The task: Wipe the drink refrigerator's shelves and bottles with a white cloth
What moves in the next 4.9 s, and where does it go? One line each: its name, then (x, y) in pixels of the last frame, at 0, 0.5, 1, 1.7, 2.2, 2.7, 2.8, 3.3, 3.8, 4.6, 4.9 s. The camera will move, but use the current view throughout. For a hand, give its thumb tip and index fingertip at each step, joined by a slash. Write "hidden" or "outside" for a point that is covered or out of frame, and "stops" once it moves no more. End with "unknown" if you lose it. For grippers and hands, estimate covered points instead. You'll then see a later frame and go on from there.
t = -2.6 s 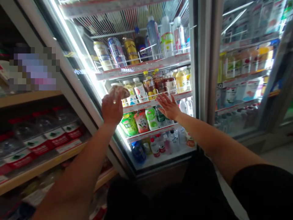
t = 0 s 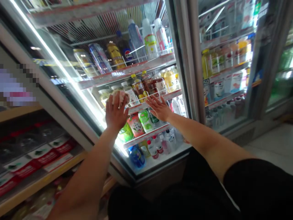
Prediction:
crumpled off-white cloth: (120, 98) (127, 109) (129, 115) (127, 125) (124, 117) (121, 107) (120, 101) (126, 94) (130, 110) (139, 96) (140, 87)
left hand: (130, 110)/(128, 98) (134, 119)/(134, 108) (134, 125)/(135, 115) (131, 132)/(130, 121) (128, 124)/(126, 112) (128, 114)/(124, 102) (127, 110)/(123, 98) (134, 105)/(132, 93) (134, 118)/(133, 109) (128, 120)/(123, 110) (128, 120)/(123, 110)
right hand: (151, 110)/(145, 101) (151, 110)/(145, 101) (151, 110)/(145, 101) (151, 111)/(145, 101) (151, 111)/(145, 101) (151, 111)/(145, 101) (151, 111)/(145, 101) (152, 111)/(145, 101) (141, 110)/(132, 106) (145, 100)/(133, 97) (147, 94)/(134, 92)

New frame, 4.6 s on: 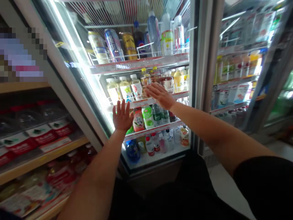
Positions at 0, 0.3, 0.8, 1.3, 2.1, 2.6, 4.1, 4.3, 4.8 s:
crumpled off-white cloth: (148, 90) (151, 82) (166, 76) (172, 84) (173, 98) (164, 113) (142, 132) (139, 118) (144, 111)
right hand: (154, 96)/(143, 91) (157, 90)/(145, 85) (168, 86)/(159, 78) (174, 92)/(166, 84) (177, 105)/(169, 100) (169, 117)/(160, 115) (140, 136)/(136, 134) (138, 128)/(133, 126) (143, 121)/(137, 119)

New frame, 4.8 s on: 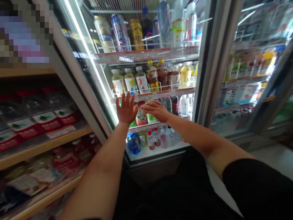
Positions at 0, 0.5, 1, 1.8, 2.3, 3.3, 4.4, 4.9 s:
crumpled off-white cloth: (148, 105) (148, 103) (144, 97) (161, 93) (175, 87) (171, 77) (140, 84) (136, 77)
right hand: (147, 115)/(141, 112) (152, 108)/(143, 103) (149, 100)/(138, 98) (167, 93)/(157, 90) (181, 88)/(173, 83) (174, 79)/(166, 75) (142, 88)/(135, 84) (140, 83)/(130, 78)

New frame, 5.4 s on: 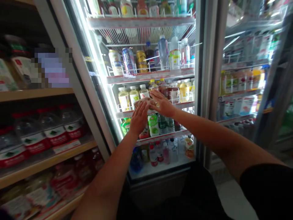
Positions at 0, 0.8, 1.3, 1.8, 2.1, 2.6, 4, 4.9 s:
crumpled off-white cloth: (146, 103) (145, 101) (139, 104) (132, 110) (146, 131) (154, 124) (149, 120) (137, 100)
left hand: (147, 115)/(150, 105) (142, 105)/(146, 100) (136, 108)/(139, 105) (131, 117)/(133, 111) (142, 131)/(147, 128) (150, 126)/(156, 124) (142, 127)/(149, 120) (135, 124)/(134, 114)
right hand: (152, 106)/(148, 94) (165, 117)/(165, 101) (165, 117)/(166, 101) (165, 117)/(166, 101) (165, 117)/(165, 101) (168, 113)/(165, 102) (158, 121)/(147, 118) (141, 105)/(131, 101)

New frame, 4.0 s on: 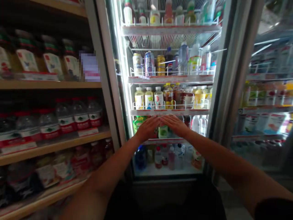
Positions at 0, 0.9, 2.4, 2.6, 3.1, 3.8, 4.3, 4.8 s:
crumpled off-white cloth: (160, 121) (152, 100) (187, 94) (191, 94) (200, 94) (189, 110) (180, 102) (169, 98)
left hand: (153, 126)/(160, 120) (147, 122)/(147, 113) stops
right hand: (169, 123)/(159, 119) (155, 106)/(147, 100) (186, 97)/(184, 92) unknown

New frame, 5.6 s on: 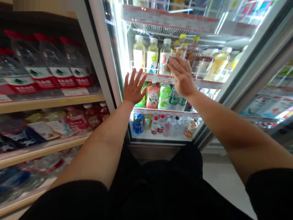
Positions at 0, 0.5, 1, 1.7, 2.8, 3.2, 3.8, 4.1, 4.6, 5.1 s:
crumpled off-white cloth: (173, 64) (191, 86) (175, 107) (160, 80) (174, 20) (190, 28) (204, 53) (214, 58) (224, 58) (193, 55)
left hand: (148, 88)/(147, 75) (148, 88)/(147, 75) (148, 89)/(147, 75) (147, 88)/(147, 75) (146, 88)/(147, 75) (146, 88)/(146, 75) (146, 88)/(145, 76) (146, 88)/(145, 76) (144, 88)/(145, 75) (142, 87)/(144, 75)
right hand: (172, 77)/(164, 69) (194, 93)/(186, 86) (179, 109)/(170, 107) (162, 90)/(152, 85) (172, 38)/(165, 25) (187, 46)/(181, 34) (206, 60)/(199, 50) (216, 65)/(211, 53) (219, 67)/(222, 49) (194, 70)/(185, 56)

